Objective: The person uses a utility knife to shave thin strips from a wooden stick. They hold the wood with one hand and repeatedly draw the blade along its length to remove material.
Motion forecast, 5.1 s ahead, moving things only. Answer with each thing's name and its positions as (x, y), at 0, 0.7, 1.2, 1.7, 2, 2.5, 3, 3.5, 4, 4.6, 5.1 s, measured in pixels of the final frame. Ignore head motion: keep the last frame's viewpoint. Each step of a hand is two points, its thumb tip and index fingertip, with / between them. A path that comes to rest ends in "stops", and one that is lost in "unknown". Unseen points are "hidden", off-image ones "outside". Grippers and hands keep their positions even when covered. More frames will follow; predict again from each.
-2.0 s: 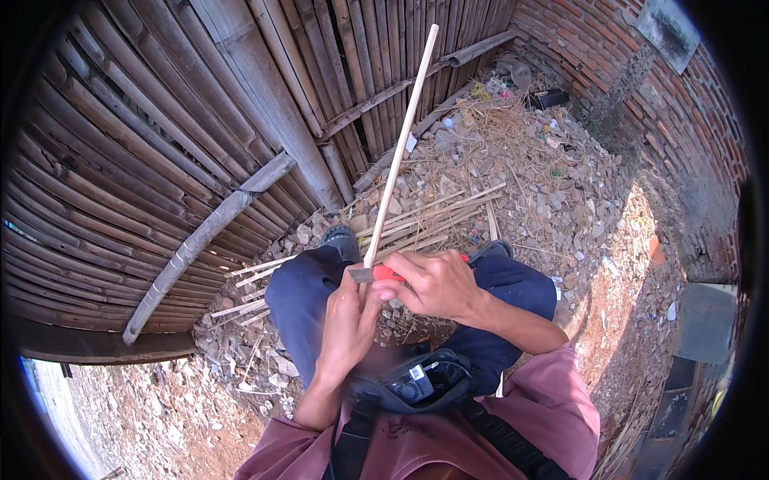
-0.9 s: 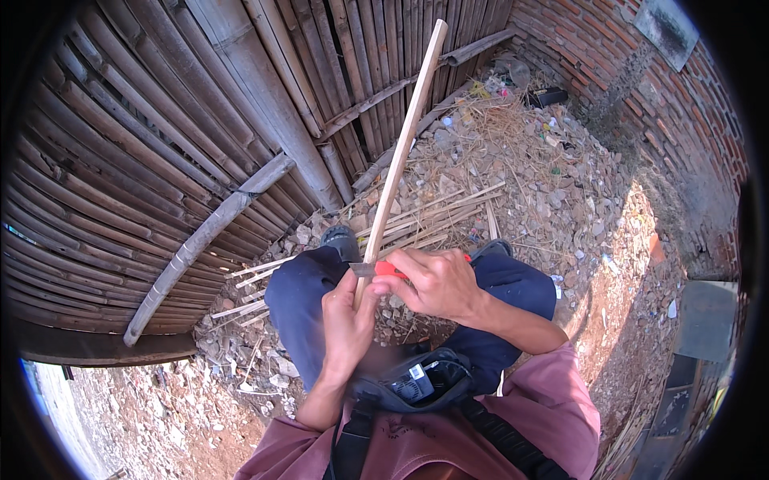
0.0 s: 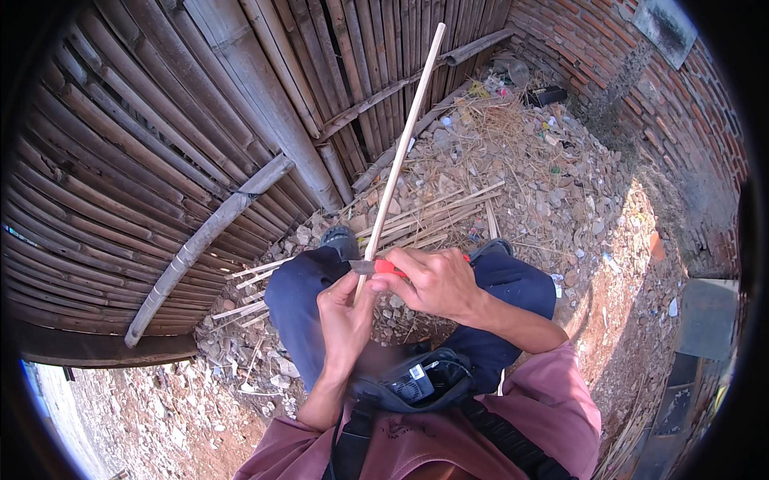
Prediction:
red utility knife: (390, 266) (390, 262) (390, 265) (390, 265) (391, 265) (390, 264) (390, 260) (390, 257) stops
left hand: (381, 277)/(381, 274) (382, 273)/(376, 258) (380, 277)/(375, 262) (378, 276)/(378, 266) (378, 276)/(376, 265) (377, 275)/(376, 274) (371, 272)/(368, 274) (378, 270)/(367, 280) (402, 283)/(370, 280) (395, 278)/(370, 277) (391, 274)/(374, 275)
right hand: (377, 283)/(393, 266) (382, 274)/(394, 261) (383, 277)/(393, 263) (376, 278)/(395, 264) (377, 275)/(396, 263) (377, 275)/(396, 262) (377, 270)/(397, 259) (376, 268)/(394, 254) stops

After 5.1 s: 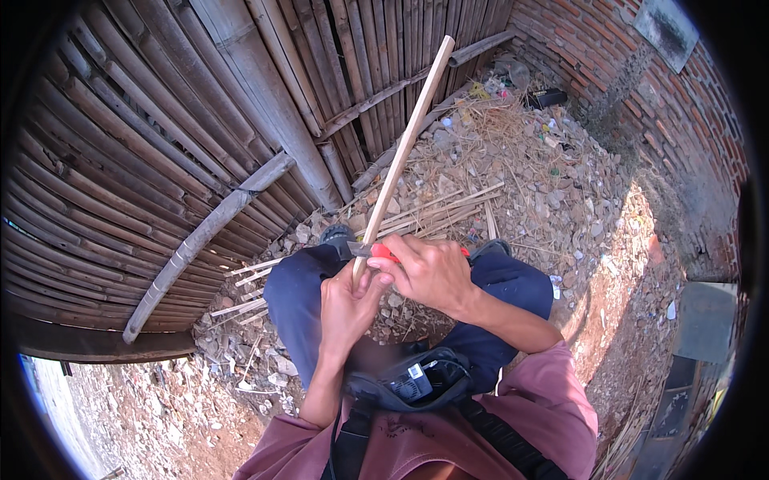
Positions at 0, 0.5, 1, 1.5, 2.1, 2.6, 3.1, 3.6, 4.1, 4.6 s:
long pale bamboo strip: (388, 190) (389, 195) (390, 208) (390, 192) (385, 195) (388, 210) (396, 210) (403, 205) (423, 232) (403, 229)
red utility knife: (386, 251) (390, 246) (467, 180) (398, 256) (399, 250) (491, 155) (399, 276) (405, 263) (477, 178) (459, 169)
left hand: (390, 271)/(373, 272) (390, 267)/(368, 273) (364, 277)/(361, 296) (364, 275)/(368, 271) (368, 271)/(376, 273) (366, 290)/(377, 293) (373, 285)/(380, 283) (379, 285)/(380, 280) (387, 307)/(388, 309) (370, 312)/(371, 314)
right hand: (376, 260)/(393, 250) (379, 256)/(397, 248) (452, 180)/(458, 179) (383, 270)/(397, 254) (385, 262)/(398, 249) (483, 155)/(476, 163) (385, 289)/(397, 267) (390, 276)/(405, 263) (459, 179)/(465, 179) (446, 171)/(454, 169)

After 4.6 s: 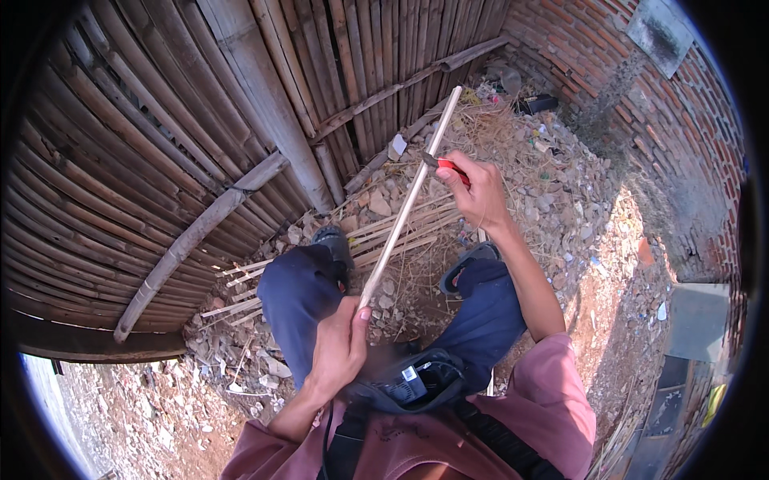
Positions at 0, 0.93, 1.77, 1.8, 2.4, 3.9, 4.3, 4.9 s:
long pale bamboo strip: (398, 227) (373, 216) (397, 185) (396, 185) (393, 182) (390, 182) (383, 182) (407, 198)
red utility knife: (452, 169) (460, 155) (403, 238) (402, 238) (399, 235) (395, 234) (394, 233) (425, 202)
left hand: (365, 308)/(366, 311) (361, 280)/(355, 272) (395, 252)/(385, 241) (395, 253)/(384, 242) (394, 247)/(381, 248) (394, 247)/(382, 246) (388, 249)/(381, 249) (402, 266)/(392, 264)
right hand: (439, 171)/(447, 169) (448, 160)/(445, 164) (398, 248)/(404, 236) (398, 248)/(403, 236) (394, 243)/(402, 232) (391, 243)/(399, 232) (388, 243)/(394, 230) (402, 208)/(394, 203)

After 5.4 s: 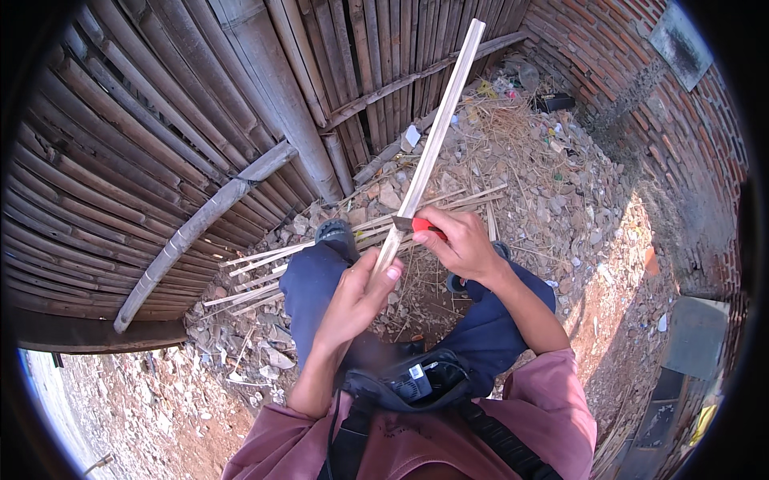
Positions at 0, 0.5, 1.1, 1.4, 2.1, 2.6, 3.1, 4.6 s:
long pale bamboo strip: (413, 196) (403, 191) (434, 205) (447, 219) (446, 233) (453, 225) (454, 164) (464, 148)
red utility knife: (427, 227) (415, 236) (455, 203) (494, 185) (573, 180) (571, 177) (457, 224) (455, 234)
left hand: (396, 266)/(399, 269) (396, 257)/(387, 263) (404, 269)/(411, 268) (394, 313)/(393, 275) (282, 323)/(274, 298) (315, 332)/(302, 317) (396, 315)/(381, 282) (405, 292)/(390, 282)
right hand: (411, 237)/(417, 223) (406, 243)/(413, 226) (435, 204)/(419, 203) (488, 165)/(466, 174) (592, 151)/(576, 144) (591, 148)/(571, 133) (437, 227)/(449, 205) (425, 248)/(450, 223)

